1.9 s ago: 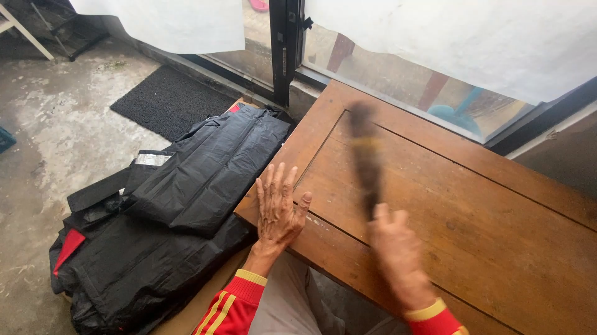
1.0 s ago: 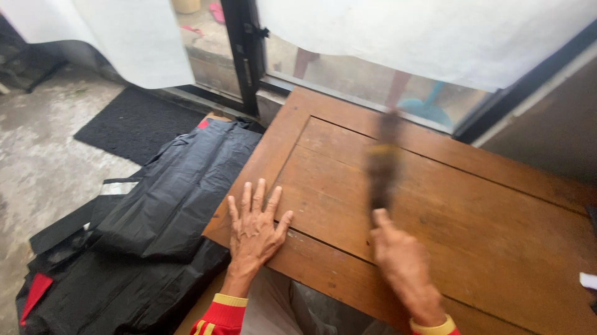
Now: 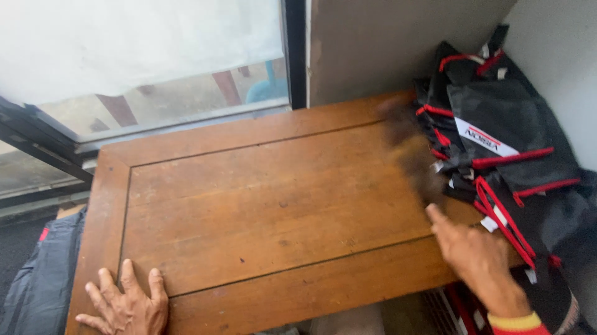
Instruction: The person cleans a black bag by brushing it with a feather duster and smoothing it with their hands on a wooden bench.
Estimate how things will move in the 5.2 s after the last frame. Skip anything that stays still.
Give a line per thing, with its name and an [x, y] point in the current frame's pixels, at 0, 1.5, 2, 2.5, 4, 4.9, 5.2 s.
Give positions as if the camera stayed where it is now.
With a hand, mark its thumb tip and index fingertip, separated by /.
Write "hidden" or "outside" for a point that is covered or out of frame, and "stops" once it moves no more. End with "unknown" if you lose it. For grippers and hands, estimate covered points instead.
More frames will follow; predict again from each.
brown feather duster with red handle: [417, 167] [219, 244] [345, 178] hidden hidden hidden hidden
black nylon bag with red patches and silver stripe: [45, 279] [45, 279] [45, 279] [45, 279] outside outside outside
left hand: [155, 272]/[126, 263] [136, 295]/[119, 265] [140, 288]/[128, 261] [110, 319]/[105, 310] outside outside outside
right hand: [436, 234]/[432, 207] [260, 317]/[252, 283] [360, 243]/[359, 218] unknown

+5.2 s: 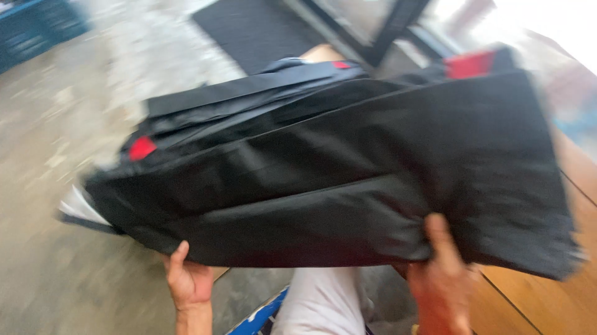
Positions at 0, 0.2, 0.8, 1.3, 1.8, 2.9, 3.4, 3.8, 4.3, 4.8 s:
black nylon bag with red patches and silver stripe: [336, 181] [393, 191] [530, 245] [541, 239] [531, 238] [506, 220] [528, 230] [531, 229] [524, 242] [503, 245]
left hand: [187, 247]/[170, 227] [282, 204]/[238, 175] [433, 212]/[438, 176] [507, 289]/[537, 256] [431, 153]/[421, 130] [510, 294]/[502, 278] [531, 318]/[548, 300] [533, 324]/[542, 299] [504, 307]/[516, 279] outside/[416, 297]
right hand: [416, 240]/[441, 217] [566, 296]/outside outside outside outside outside [596, 254]/outside [583, 234]/outside outside/[586, 334] outside/[533, 332]

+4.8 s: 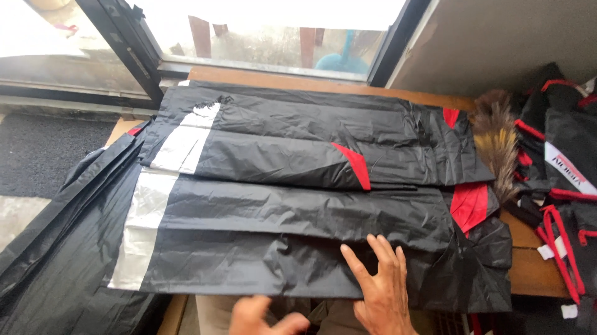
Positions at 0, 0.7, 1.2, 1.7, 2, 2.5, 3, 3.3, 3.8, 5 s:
brown feather duster with red handle: [499, 158] [499, 158] [508, 169] [526, 188] [361, 241] [359, 254] [304, 245] [204, 228] [260, 228] [246, 172]
black nylon bag with red patches and silver stripe: [312, 191] [301, 171] [310, 172] [310, 172] [310, 172] [310, 172] [310, 172] [310, 172] [310, 172] [308, 166]
left hand: [300, 314]/[283, 284] [228, 243]/[220, 264] [348, 254]/[339, 209] [360, 244]/[353, 204] [339, 227]/[334, 191] [333, 220]/[325, 189] [282, 202]/[266, 170] [292, 217]/[279, 181] [247, 203]/[232, 173] [242, 205]/[220, 183]
right hand: [369, 293]/[346, 248] [331, 275]/[344, 235] [485, 238]/[499, 219] [489, 291]/[513, 266] [404, 331]/[400, 298] outside/[376, 324] outside/[339, 303] [273, 293]/[267, 279] [319, 290]/[307, 261] [309, 216]/[317, 210]

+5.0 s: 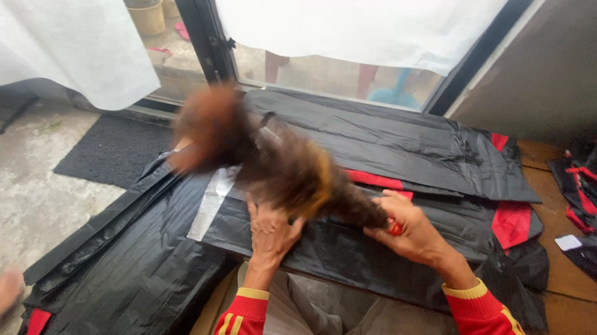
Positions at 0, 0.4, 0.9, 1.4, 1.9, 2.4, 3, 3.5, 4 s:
brown feather duster with red handle: [312, 181] [337, 180] [393, 161] [474, 190] [502, 203] [464, 201] [392, 161] [284, 132] [423, 184]
black nylon bag with red patches and silver stripe: [373, 181] [380, 197] [391, 211] stops
left hand: [303, 211]/[285, 189] [223, 227]/[218, 221] [367, 184]/[360, 156] [395, 212]/[385, 185] [401, 208]/[397, 179] [401, 207]/[395, 178] [382, 217]/[373, 189] [387, 218]/[375, 184] [387, 218]/[376, 184]
right hand: [367, 228]/[375, 224] [385, 247]/[378, 242] [405, 212]/[400, 192] [458, 276]/[474, 245] [497, 262]/[503, 244] [469, 272]/[469, 249] [391, 215]/[394, 204] [307, 198]/[309, 173] [398, 241]/[403, 225]

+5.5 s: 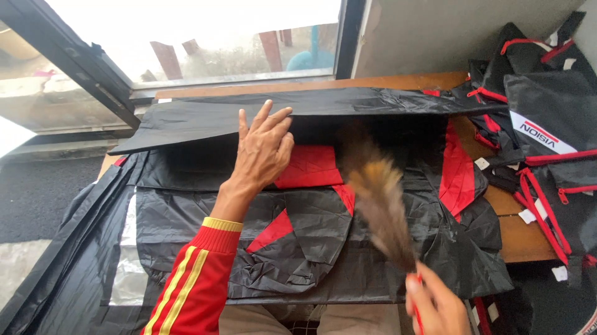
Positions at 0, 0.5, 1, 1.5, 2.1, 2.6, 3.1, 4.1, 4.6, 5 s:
brown feather duster with red handle: [384, 205] [219, 195] [371, 213] [315, 168] [312, 146] [298, 127] [165, 144] [406, 133] [386, 136] [376, 128]
left hand: [288, 138]/[293, 123] [300, 153]/[299, 146] [273, 151]/[272, 150] [300, 177]/[290, 150] [299, 175]/[287, 157] [298, 175]/[287, 149] stops
right hand: [408, 283]/[407, 264] [248, 241]/[260, 237] [460, 312]/[445, 268] [355, 230]/[352, 207] [351, 212]/[347, 189] [319, 181]/[320, 168] [209, 196]/[206, 179] [408, 193]/[412, 178] [406, 199]/[403, 185] [393, 213]/[392, 188]

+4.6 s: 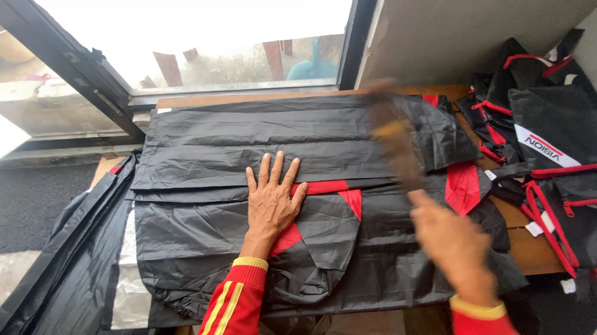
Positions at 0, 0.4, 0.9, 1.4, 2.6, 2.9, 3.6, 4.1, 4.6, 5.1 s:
brown feather duster with red handle: [396, 147] [389, 139] [446, 136] [428, 139] [298, 158] [316, 250] [311, 288] [344, 251] [364, 162] [363, 164]
black nylon bag with red patches and silver stripe: [310, 193] [310, 193] [310, 193] [310, 193] [310, 193] [319, 194] [314, 197] [312, 198] [295, 233] [315, 215]
left hand: [306, 186]/[297, 159] [306, 186]/[297, 159] [306, 186]/[296, 159] [306, 185]/[297, 159] [299, 181]/[286, 153] [274, 164]/[277, 153] [277, 265]/[264, 209] [241, 306]/[246, 297] [192, 243]/[207, 232] [280, 206]/[277, 177]
right hand: [418, 211]/[414, 196] [407, 225]/[405, 200] [437, 209]/[440, 186] [423, 205]/[426, 182] [341, 248]/[334, 219] outside/[361, 305] [381, 323]/[400, 324] [442, 292]/[442, 295] [462, 239]/[488, 231] [393, 246]/[420, 240]

